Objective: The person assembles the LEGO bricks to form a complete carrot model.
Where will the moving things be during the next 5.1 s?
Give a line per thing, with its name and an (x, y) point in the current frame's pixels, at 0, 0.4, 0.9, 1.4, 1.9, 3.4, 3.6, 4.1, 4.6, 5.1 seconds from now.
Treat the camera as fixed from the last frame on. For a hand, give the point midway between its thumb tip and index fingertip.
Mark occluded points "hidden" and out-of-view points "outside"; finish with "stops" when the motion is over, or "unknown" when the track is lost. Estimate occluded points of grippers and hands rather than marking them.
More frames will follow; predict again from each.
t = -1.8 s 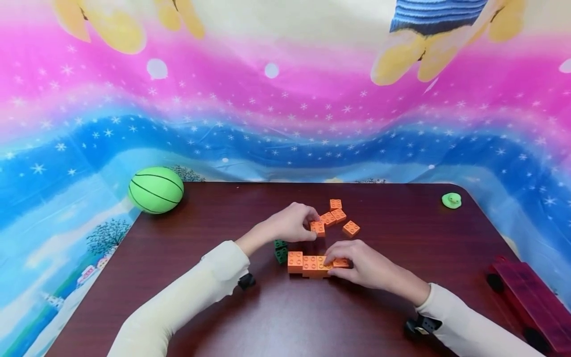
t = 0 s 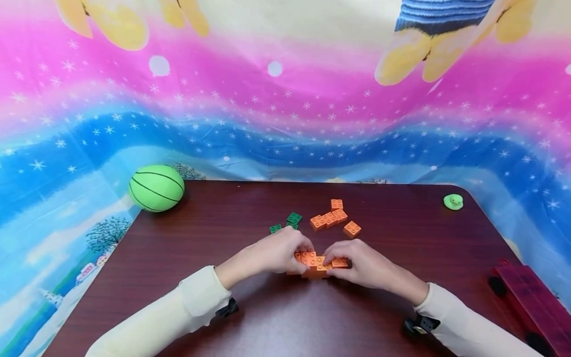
orange square LEGO brick: (352, 229) (352, 229) (352, 229) (352, 229) (352, 229) (341, 229) (337, 236) (331, 249) (324, 255) (323, 258)
right hand: (320, 270) (320, 270) (320, 270) (321, 270) (326, 261) (338, 234) (336, 245) (328, 258) (323, 265) (320, 267)

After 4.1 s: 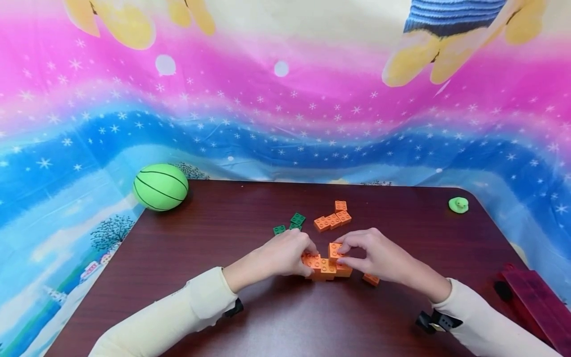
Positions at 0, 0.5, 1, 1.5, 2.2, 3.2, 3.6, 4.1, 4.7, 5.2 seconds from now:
orange square LEGO brick: (335, 251) (329, 257) (327, 260) stops
orange square LEGO brick: (322, 224) (322, 224) (322, 224) (322, 224) (322, 224) (322, 224) (321, 222) (323, 228) (310, 230) (304, 251)
left hand: (312, 265) (311, 266) (311, 266) (310, 266) (311, 266) (315, 228) (317, 229) (318, 230) (310, 233) (303, 254)
right hand: (333, 260) (327, 267) (324, 269) (323, 268) (327, 271) stops

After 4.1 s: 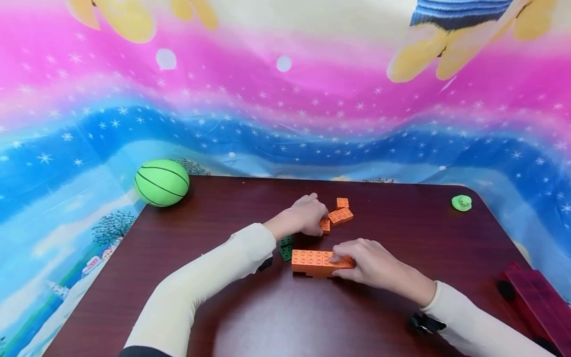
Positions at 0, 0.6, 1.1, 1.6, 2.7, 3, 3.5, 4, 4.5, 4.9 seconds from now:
orange square LEGO brick: (325, 226) (312, 228) (305, 249) (308, 253) stops
left hand: (319, 227) (311, 231) (304, 252) (306, 256) stops
right hand: (330, 271) (330, 272) (330, 271) (330, 271) (330, 271) (330, 271) (331, 271) (332, 262) (360, 271) (362, 260)

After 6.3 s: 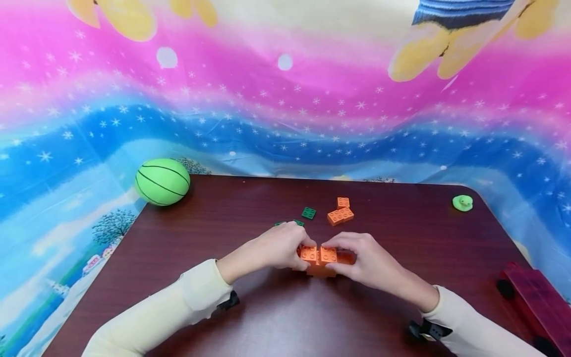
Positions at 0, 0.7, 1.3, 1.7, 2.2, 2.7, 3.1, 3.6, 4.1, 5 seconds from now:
orange square LEGO brick: (344, 202) (344, 202) (344, 202) (344, 202) (344, 202) (344, 202) (342, 201) (343, 200) (349, 196) (352, 248)
right hand: (320, 256) (317, 257) (317, 260) (317, 259) (326, 240) (336, 203) (332, 197) (335, 197) (340, 194) (342, 250)

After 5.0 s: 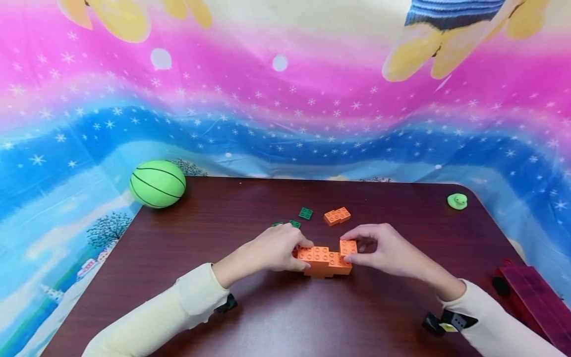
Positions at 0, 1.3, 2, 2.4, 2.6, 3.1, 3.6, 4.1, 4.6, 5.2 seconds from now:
orange square LEGO brick: (348, 248) (339, 254) stops
left hand: (309, 257) (315, 256) (316, 255) (316, 255) (317, 255) (315, 255) (315, 256) (314, 251) (323, 217) (320, 229)
right hand: (338, 250) (327, 257) (328, 260) (328, 261) (328, 261) (328, 258) (328, 256) (324, 255) (321, 262) (321, 262)

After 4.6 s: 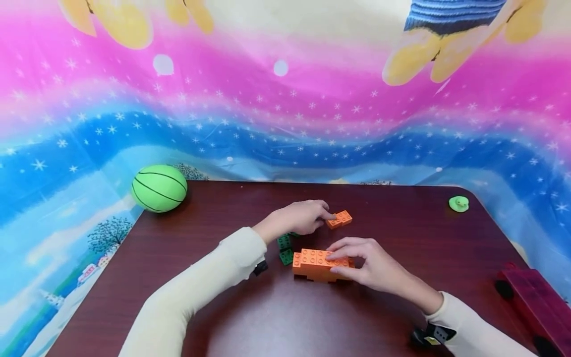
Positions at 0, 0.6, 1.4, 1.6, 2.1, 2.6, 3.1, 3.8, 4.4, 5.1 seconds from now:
orange square LEGO brick: (334, 221) (327, 227) (318, 226) (317, 234) (316, 253) stops
left hand: (325, 220) (322, 232) (317, 228) (316, 235) (315, 257) stops
right hand: (323, 265) (324, 265) (330, 269) (332, 268) (331, 269) (331, 269) (331, 269) (331, 269) (330, 269) (340, 215)

